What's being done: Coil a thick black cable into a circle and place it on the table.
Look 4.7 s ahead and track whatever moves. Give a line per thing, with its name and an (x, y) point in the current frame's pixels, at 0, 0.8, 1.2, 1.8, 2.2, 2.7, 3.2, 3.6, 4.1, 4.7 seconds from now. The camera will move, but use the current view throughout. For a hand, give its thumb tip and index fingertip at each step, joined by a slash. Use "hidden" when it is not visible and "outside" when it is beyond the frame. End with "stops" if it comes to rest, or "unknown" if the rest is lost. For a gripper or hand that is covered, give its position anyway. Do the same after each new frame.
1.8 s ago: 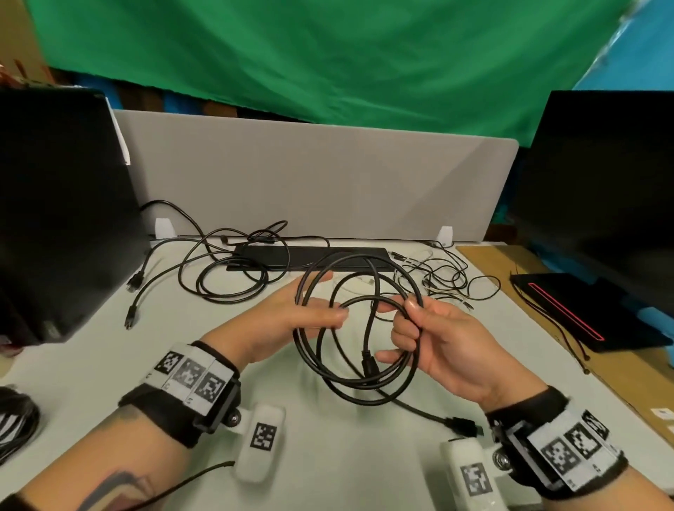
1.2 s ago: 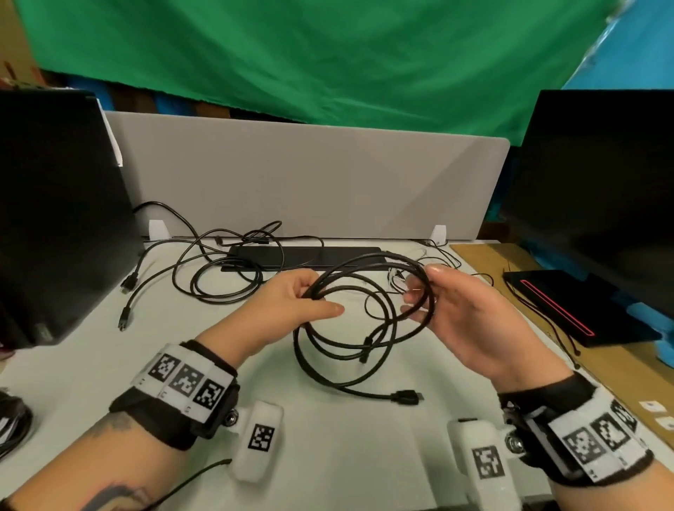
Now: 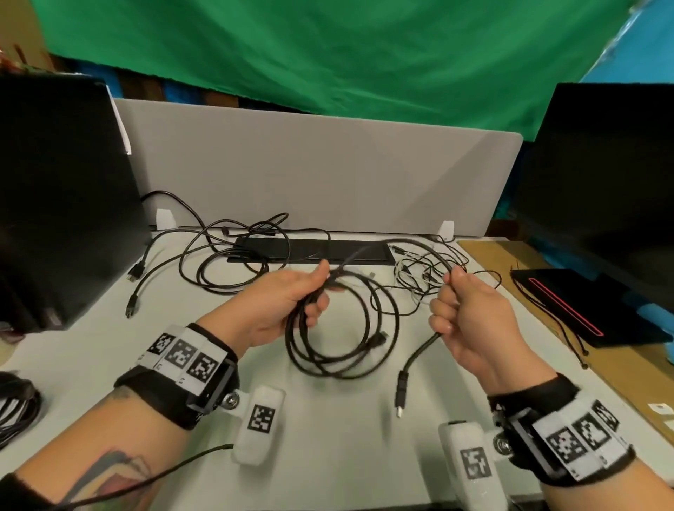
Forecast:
thick black HDMI cable: (348, 318) (347, 309) (352, 320) (354, 318) (354, 325) (365, 329) (288, 261) (274, 272) (343, 328) (358, 361)
left hand: (330, 266)/(335, 292) (282, 232)/(311, 269) (299, 241)/(353, 278) (333, 267)/(322, 298) (332, 262)/(379, 262) (349, 266)/(332, 305) (254, 220)/(265, 227) (277, 229)/(243, 214) (359, 287)/(393, 308) (370, 302)/(339, 330)
right hand: (455, 272)/(446, 281) (411, 317)/(428, 299) (365, 328)/(360, 311) (389, 285)/(395, 314) (408, 275)/(372, 309) (419, 269)/(410, 323) (379, 334)/(360, 330) (353, 335)/(353, 351) (392, 296)/(377, 300) (377, 330)/(368, 289)

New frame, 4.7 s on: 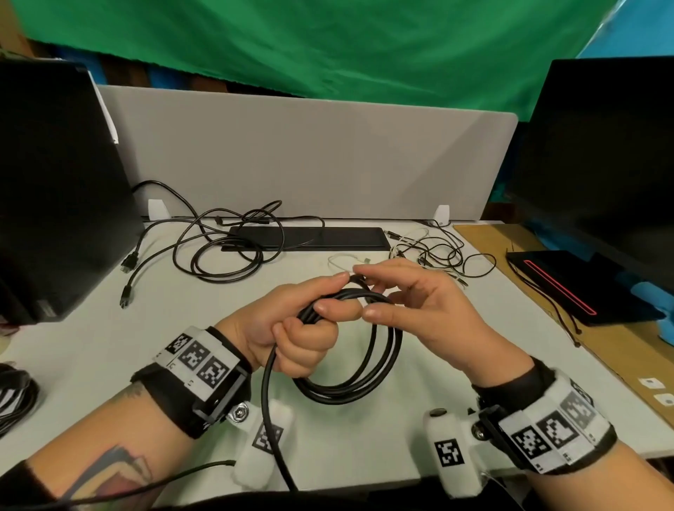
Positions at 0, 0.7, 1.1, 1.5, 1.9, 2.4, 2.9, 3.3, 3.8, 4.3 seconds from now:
thick black HDMI cable: (350, 342) (352, 337) (349, 322) (341, 329) (338, 313) (361, 299) (375, 291) (357, 354) (341, 287) (320, 265)
left hand: (360, 283)/(330, 312) (356, 276)/(330, 307) (356, 286)/(331, 298) (353, 280)/(365, 268) (337, 259)/(326, 283) (334, 253)/(328, 279) (354, 259)/(342, 288) (378, 293)/(381, 291) (313, 236)/(313, 249) (304, 235)/(282, 222)
right hand: (368, 311)/(359, 271) (370, 314)/(357, 308) (357, 309)/(359, 283) (366, 295)/(347, 283) (399, 258)/(373, 274) (414, 261)/(408, 263) (397, 259)/(385, 280) (368, 303)/(376, 310) (341, 327)/(346, 289) (341, 316)/(350, 323)

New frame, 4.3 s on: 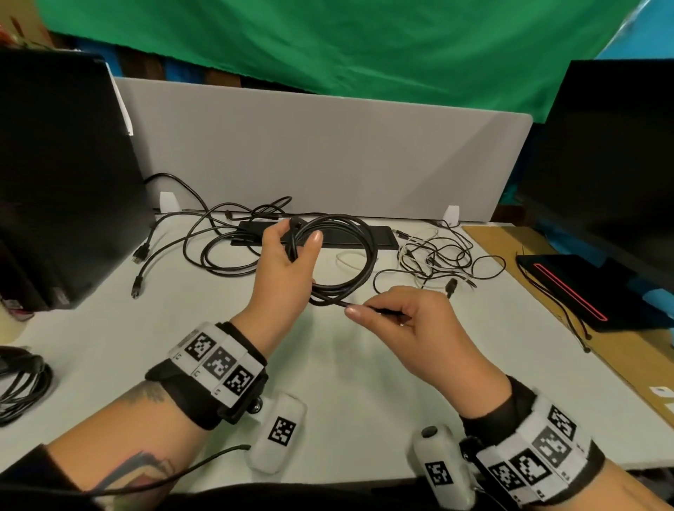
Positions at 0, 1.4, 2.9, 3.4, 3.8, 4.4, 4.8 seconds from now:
thick black HDMI cable: (332, 261) (321, 281) (361, 298) (354, 325) (352, 322) (360, 340) (350, 351)
left hand: (316, 231)/(294, 217) (297, 227)/(293, 214) (340, 250)/(342, 250) (355, 276)/(352, 282) (338, 251)/(349, 269) (376, 287)/(360, 282) (372, 291)/(391, 292)
right hand: (352, 312)/(360, 320) (399, 278)/(391, 252) (444, 263)/(462, 253) (390, 290)/(387, 289) (385, 284)/(396, 305) (380, 291)/(396, 317) (379, 293)/(389, 289)

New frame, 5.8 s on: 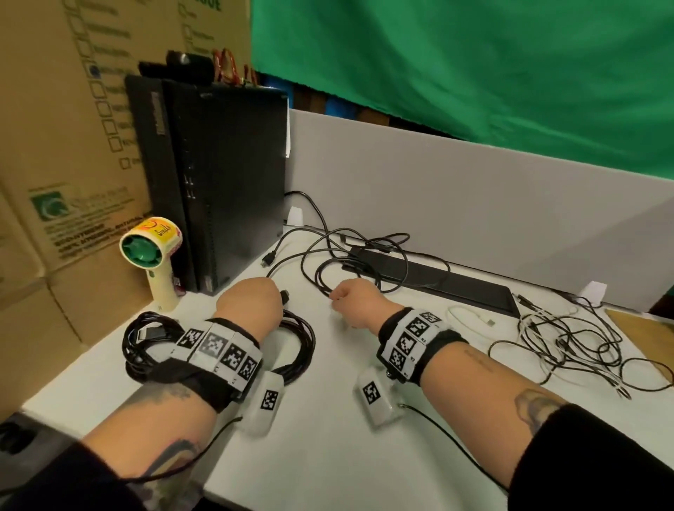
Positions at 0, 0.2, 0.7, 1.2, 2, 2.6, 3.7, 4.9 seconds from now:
thick black HDMI cable: (286, 346) (266, 338) stops
thick black HDMI cable: (342, 269) (342, 269) (357, 304) (410, 271) (518, 378) (511, 386) (513, 381) (522, 365)
left hand: (262, 305)/(264, 310) (318, 298)/(300, 277) (345, 276)/(350, 283) (416, 258)/(442, 246) (523, 319)/(532, 320) (498, 301)/(520, 310) (510, 295)/(507, 323) (521, 279)/(514, 311)
right hand: (338, 301)/(334, 297) (339, 318)/(342, 285) (363, 324)/(369, 328) (480, 286)/(528, 258) (635, 363)/(617, 339) (629, 441)/(591, 402) (643, 382)/(672, 374) (662, 376)/(671, 370)

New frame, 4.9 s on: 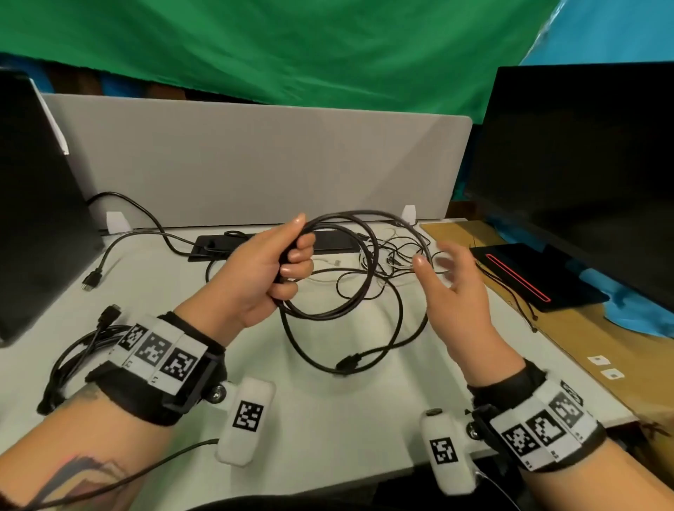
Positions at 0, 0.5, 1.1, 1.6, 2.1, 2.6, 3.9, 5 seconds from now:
thick black HDMI cable: (345, 287) (349, 255) (367, 288) (359, 293) (352, 316) (349, 327) (355, 354) (351, 347)
left hand: (302, 215)/(300, 243) (293, 216)/(307, 242) (318, 244)/(329, 267) (310, 257)/(327, 278) (328, 254)/(336, 259) (344, 262)/(344, 292) (356, 312)/(367, 304) (353, 338)/(369, 291)
right hand: (415, 256)/(424, 250) (374, 297)/(361, 303) (362, 306)/(337, 320) (357, 307)/(339, 303) (381, 286)/(373, 272) (388, 272)/(377, 300) (381, 272)/(360, 278) (356, 320)/(366, 307)

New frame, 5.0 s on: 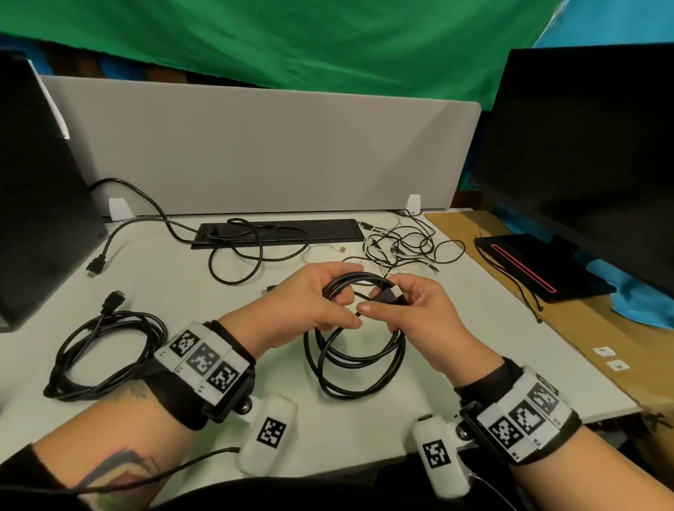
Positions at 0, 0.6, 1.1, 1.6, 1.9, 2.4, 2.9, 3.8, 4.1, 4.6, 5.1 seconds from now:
thick black HDMI cable: (355, 335) (355, 341) (353, 325) (346, 292) (356, 292) (345, 286) (348, 291) (365, 337) (359, 338) (349, 307) (354, 308)
left hand: (357, 326)/(374, 279) (351, 306)/(355, 292) (346, 268)/(342, 288) (296, 236)/(307, 250) (308, 231)/(332, 259) (299, 223)/(309, 247) (329, 263)/(321, 261) (365, 302)/(363, 309) (360, 303)/(349, 310) (337, 267)/(316, 273) (334, 261)/(353, 251)
right hand: (360, 308)/(370, 296) (367, 283)/(366, 293) (370, 286)/(372, 283) (386, 272)/(366, 289) (387, 269)/(379, 279) (374, 326)/(377, 320) (368, 330)/(373, 320) (405, 260)/(390, 261) (442, 246)/(426, 245) (382, 268)/(360, 285) (386, 270)/(365, 291)

